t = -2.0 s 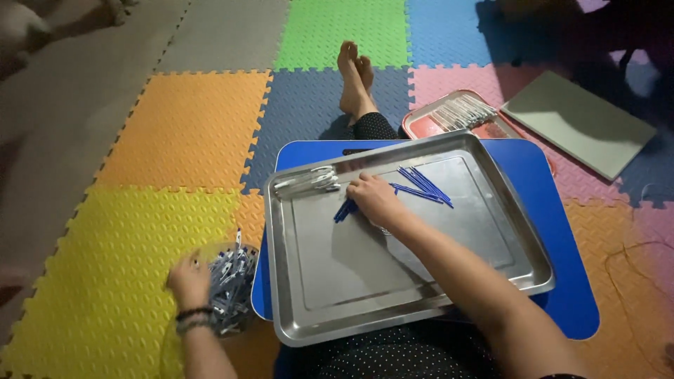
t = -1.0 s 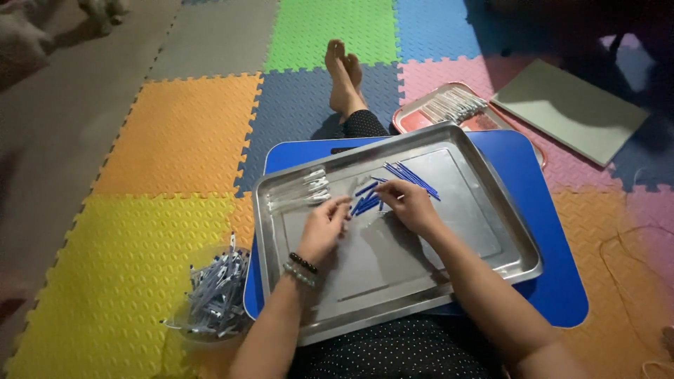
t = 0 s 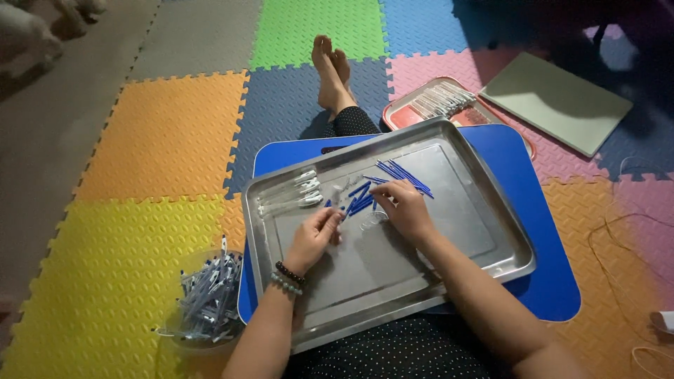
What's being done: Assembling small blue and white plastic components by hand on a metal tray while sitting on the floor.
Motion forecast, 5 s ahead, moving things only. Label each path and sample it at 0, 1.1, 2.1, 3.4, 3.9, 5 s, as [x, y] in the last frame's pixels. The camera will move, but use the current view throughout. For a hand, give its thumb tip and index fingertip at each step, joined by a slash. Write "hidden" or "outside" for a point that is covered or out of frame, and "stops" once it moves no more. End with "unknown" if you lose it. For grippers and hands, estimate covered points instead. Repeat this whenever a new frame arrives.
clear pen barrel with white clip: [338, 218] [348, 214] [336, 195] [361, 217] [342, 217] [358, 218]
thin blue ink refill: hidden hidden [394, 186] [378, 198] hidden hidden
left hand: [339, 215]/[344, 217] [342, 223]/[346, 216] [336, 205]/[341, 198] [357, 226]/[362, 217] [339, 214]/[342, 203] [353, 227]/[359, 217]
right hand: [376, 195]/[371, 190] [377, 205]/[375, 200] [402, 194]/[406, 190] [384, 194]/[374, 190] [392, 191]/[390, 188] [375, 198]/[382, 171]

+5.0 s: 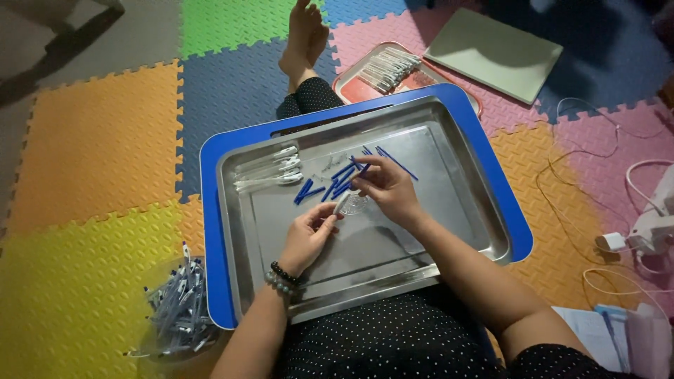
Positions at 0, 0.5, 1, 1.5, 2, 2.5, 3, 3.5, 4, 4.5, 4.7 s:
clear pen barrel with white clip: [338, 207] [337, 209] [332, 207] [331, 209] [333, 208] [334, 208] [334, 209] [172, 267] hidden hidden hidden
clear pen barrel with white clip: hidden hidden hidden [272, 187] [272, 187] [272, 187] [272, 187] [272, 187] [272, 187] [280, 193] [305, 186]
short blue pen plunger: [358, 171] [353, 182] [350, 185] [353, 193] hidden hidden hidden hidden hidden hidden hidden
left hand: [335, 217]/[339, 206] [334, 218]/[339, 207] [327, 216]/[332, 207] [329, 216]/[331, 212] [328, 216]/[332, 212] [330, 217]/[335, 211] [329, 220]/[331, 213] [168, 282]/[168, 277] [246, 200]/[249, 190] [272, 193]/[276, 191] [303, 195]/[307, 179]
right hand: [353, 184]/[357, 155] [351, 189]/[352, 165] [358, 178]/[350, 172] [357, 188]/[353, 191] [356, 195]/[354, 201] [353, 195]/[353, 204] [354, 196]/[350, 196] [343, 204]/[333, 193] [329, 184]/[332, 182] [349, 193]/[348, 188] [350, 191]/[347, 183]

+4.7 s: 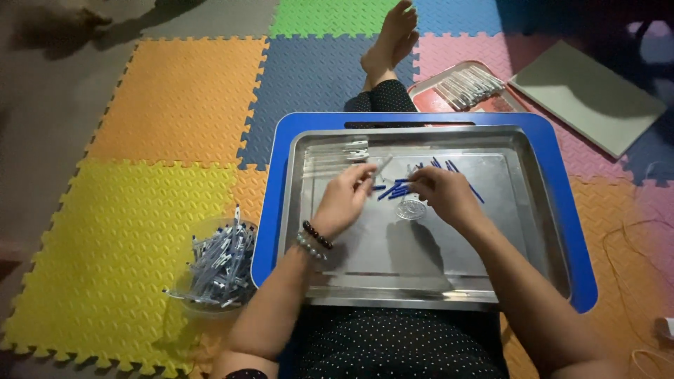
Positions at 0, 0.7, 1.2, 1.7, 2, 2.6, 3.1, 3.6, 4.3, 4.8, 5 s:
clear pen barrel with white clip: [375, 173] [387, 186] [393, 192] [398, 198] [386, 187] [387, 186] [390, 191] stops
thin blue ink refill: hidden hidden hidden hidden [460, 170] [455, 173] [415, 175] hidden hidden hidden hidden
left hand: [368, 181]/[375, 167] [380, 196]/[383, 185] [385, 201]/[390, 191] [391, 205]/[397, 194] [381, 195]/[388, 182] [381, 197]/[385, 187] [383, 201]/[389, 191] [386, 202]/[394, 191] [380, 196]/[384, 188] stops
right hand: [414, 189]/[412, 180] [425, 188]/[418, 169] [426, 176]/[426, 166] [415, 184]/[417, 179] [459, 170]/[461, 165] [456, 165]/[453, 161] [428, 175]/[425, 170] [441, 158]/[441, 138] [431, 171]/[428, 167] [427, 175]/[422, 168] [428, 177]/[428, 169]

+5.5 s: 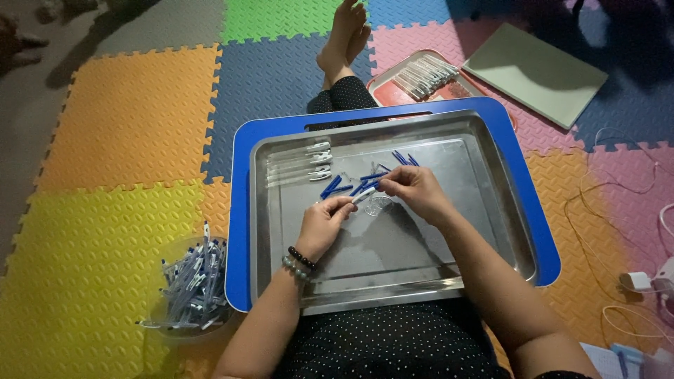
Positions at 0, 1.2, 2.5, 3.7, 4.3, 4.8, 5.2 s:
clear pen barrel with white clip: [358, 198] [211, 197] hidden hidden hidden hidden hidden
clear pen barrel with white clip: hidden hidden [357, 195] [351, 194] [352, 193] [359, 200] [344, 188]
thin blue ink refill: hidden hidden hidden [419, 171] [376, 175] hidden hidden
left hand: [349, 208]/[355, 202] [212, 210]/[210, 205] [349, 205]/[352, 200] [349, 201]/[354, 194] [346, 203]/[350, 198] [351, 208]/[356, 205] [338, 195]/[344, 190]
right hand: [382, 186]/[380, 184] [384, 196]/[380, 193] [387, 174]/[389, 168] [429, 182]/[428, 177] [389, 175]/[388, 171] [380, 178]/[378, 178] [374, 187]/[374, 185]

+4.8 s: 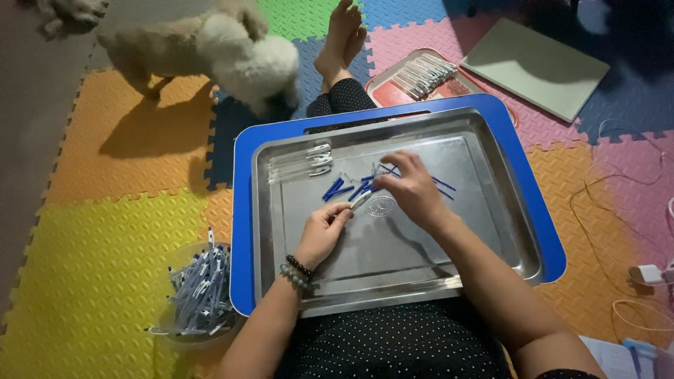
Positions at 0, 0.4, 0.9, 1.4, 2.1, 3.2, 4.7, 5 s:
clear pen barrel with white clip: [356, 203] [340, 192] [347, 196] [352, 200] [353, 202] [354, 203] hidden hidden
left hand: [348, 212]/[353, 208] [334, 199]/[339, 193] [339, 207]/[343, 201] [343, 209]/[347, 204] [342, 211]/[347, 207] [346, 213]/[349, 208] [293, 174]/[304, 160] [293, 174]/[298, 166]

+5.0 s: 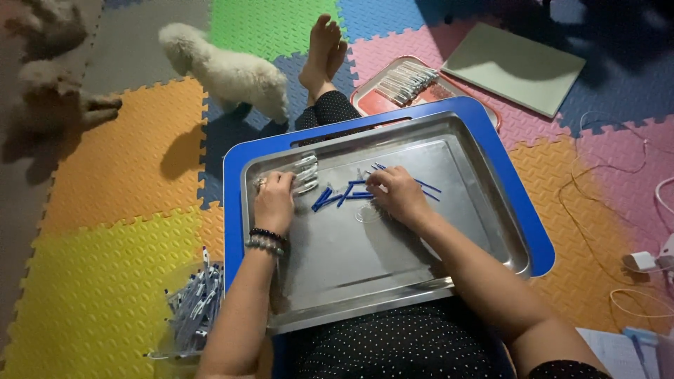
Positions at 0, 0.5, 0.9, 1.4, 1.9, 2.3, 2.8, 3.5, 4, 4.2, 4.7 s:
clear pen barrel with white clip: [300, 189] [345, 198] [347, 203] [327, 201] [337, 200] [341, 202] [345, 206] [322, 198] [320, 201] [322, 205] [326, 203]
thin blue ink refill: hidden hidden hidden [393, 185] [381, 177] [361, 188] hidden hidden hidden hidden hidden
left hand: [288, 187]/[293, 179] [337, 212]/[340, 205] [339, 216]/[343, 208] [324, 203]/[335, 196] [330, 210]/[336, 204] [332, 212]/[338, 205] [335, 217]/[343, 210] [320, 205]/[325, 193] [315, 202]/[318, 191] [315, 203]/[319, 193] [325, 210]/[328, 200]
right hand: [372, 188]/[370, 182] [364, 183]/[364, 179] [364, 189]/[359, 185] [402, 188]/[402, 183] [388, 180]/[388, 176] [372, 186]/[368, 183] [366, 181]/[355, 168] [382, 186]/[379, 179] [384, 192]/[381, 187] stops

